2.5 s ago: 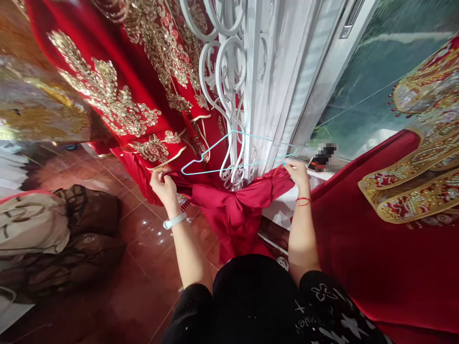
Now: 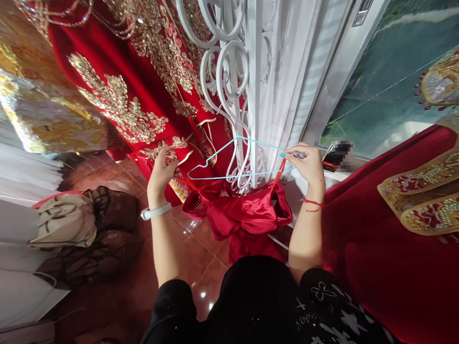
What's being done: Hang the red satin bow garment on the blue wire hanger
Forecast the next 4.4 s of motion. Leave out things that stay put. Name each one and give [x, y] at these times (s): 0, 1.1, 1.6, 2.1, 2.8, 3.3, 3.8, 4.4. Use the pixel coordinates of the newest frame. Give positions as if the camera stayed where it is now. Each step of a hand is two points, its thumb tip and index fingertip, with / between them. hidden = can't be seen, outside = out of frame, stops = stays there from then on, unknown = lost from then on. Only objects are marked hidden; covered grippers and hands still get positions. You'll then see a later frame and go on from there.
red satin bow garment: [245, 215] [248, 211] [248, 215] [244, 219] [244, 213] [247, 211] [250, 206] [248, 205]
left hand: [178, 166]/[178, 149] [200, 162]/[201, 147] [212, 214]/[208, 215] [184, 194]/[180, 187] [204, 185]/[194, 170] [206, 167]/[207, 168] [208, 167]/[209, 169] [207, 173]/[202, 166]
right hand: [281, 151]/[281, 157] [279, 153]/[276, 154] [211, 177]/[205, 168] [213, 181]/[213, 184] [254, 168]/[246, 168] [287, 187]/[291, 191] [301, 156]/[301, 153] [281, 158]/[281, 148]

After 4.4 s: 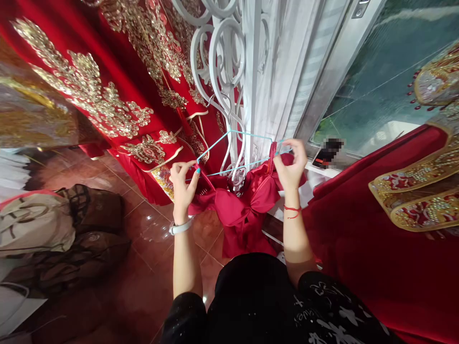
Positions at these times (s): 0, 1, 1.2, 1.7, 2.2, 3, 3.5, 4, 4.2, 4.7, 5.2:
left hand: [198, 172]/[193, 164] [185, 185]/[184, 183] [190, 176]/[189, 172] [204, 171]/[199, 156] [269, 164]/[268, 156] [266, 166]/[269, 167] [272, 158]/[272, 161] [219, 164]/[207, 151] [194, 165]/[179, 146] [192, 163]/[186, 150] [177, 161]/[178, 150]
right hand: [277, 156]/[278, 146] [205, 173]/[201, 172] [202, 175]/[198, 175] [274, 154]/[269, 148] [292, 163]/[288, 160] [270, 148]/[266, 137] [308, 157]/[306, 153] [266, 158]/[265, 146] [270, 158]/[262, 146] [272, 157]/[265, 147] [279, 149]/[267, 148]

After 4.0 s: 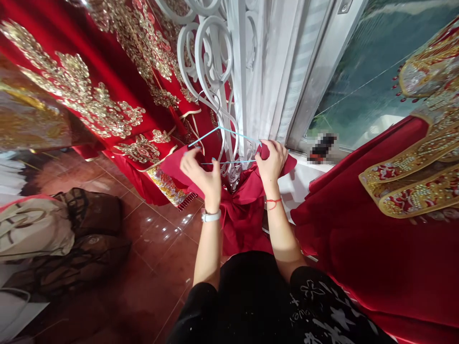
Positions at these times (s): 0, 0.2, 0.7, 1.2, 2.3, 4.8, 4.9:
red satin bow garment: [240, 203] [235, 204] [236, 206] [233, 204] [236, 215] [229, 214] [229, 213]
blue wire hanger: [222, 147] [222, 147] [224, 147] [224, 148] [232, 145] [223, 155] [225, 155]
left hand: [213, 161]/[200, 148] [189, 163]/[173, 144] [187, 160]/[180, 148] [172, 159]/[173, 148] [180, 194]/[182, 189] [157, 175]/[149, 167] [156, 167]/[148, 156]
right hand: [260, 154]/[258, 142] [264, 154]/[256, 143] [265, 153]/[259, 143] [273, 145]/[261, 144] unknown

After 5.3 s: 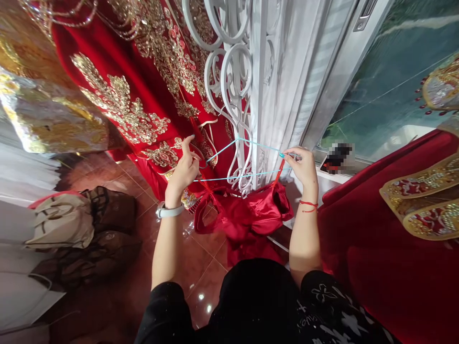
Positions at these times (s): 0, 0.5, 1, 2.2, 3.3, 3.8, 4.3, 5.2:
red satin bow garment: [245, 216] [248, 215] [245, 219] [241, 219] [247, 216] [248, 212] [248, 211] [252, 208]
left hand: [199, 161]/[195, 140] [207, 180]/[202, 162] [204, 221]/[201, 220] [202, 173]/[206, 155] [208, 180]/[208, 168] [210, 178]/[207, 172] stops
right hand: [283, 156]/[281, 157] [284, 156]/[281, 155] [215, 176]/[210, 165] [215, 185]/[213, 191] [221, 185]/[216, 185] [285, 193]/[287, 191] unknown

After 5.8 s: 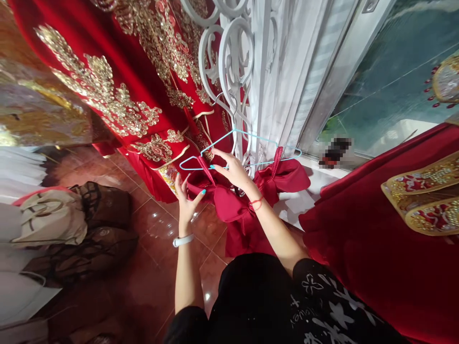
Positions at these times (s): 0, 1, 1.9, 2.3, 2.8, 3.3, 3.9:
red satin bow garment: [242, 206] [238, 205] [239, 209] [240, 206] [248, 201] [255, 201] [255, 200]
left hand: [204, 190]/[183, 174] [205, 174]/[200, 166] [189, 179]/[188, 169] [216, 169]/[212, 160] [217, 164]/[212, 149] [281, 161]/[277, 162] [272, 159]/[278, 158]
right hand: [214, 168]/[207, 157] [203, 171]/[203, 171] [208, 178]/[209, 179] [212, 174]/[205, 175] [296, 162]/[297, 156] [305, 159]/[301, 156] [286, 148]/[282, 141]

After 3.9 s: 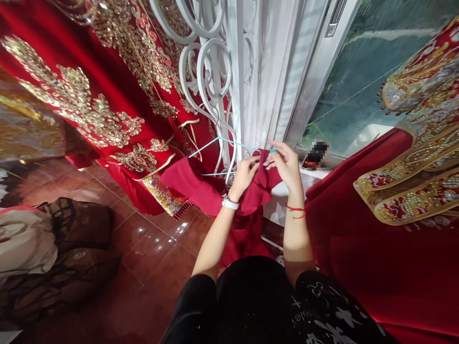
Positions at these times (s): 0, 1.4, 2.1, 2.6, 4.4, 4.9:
red satin bow garment: [242, 205] [234, 210] [235, 212] [232, 207] [233, 220] [232, 215]
left hand: [257, 164]/[263, 163] [184, 169]/[175, 157] [178, 167]/[178, 160] unknown
right hand: [268, 153]/[264, 147] [263, 163]/[254, 156] [265, 158]/[257, 154] [279, 153]/[268, 154] [258, 158]/[261, 160] [264, 153]/[269, 160]

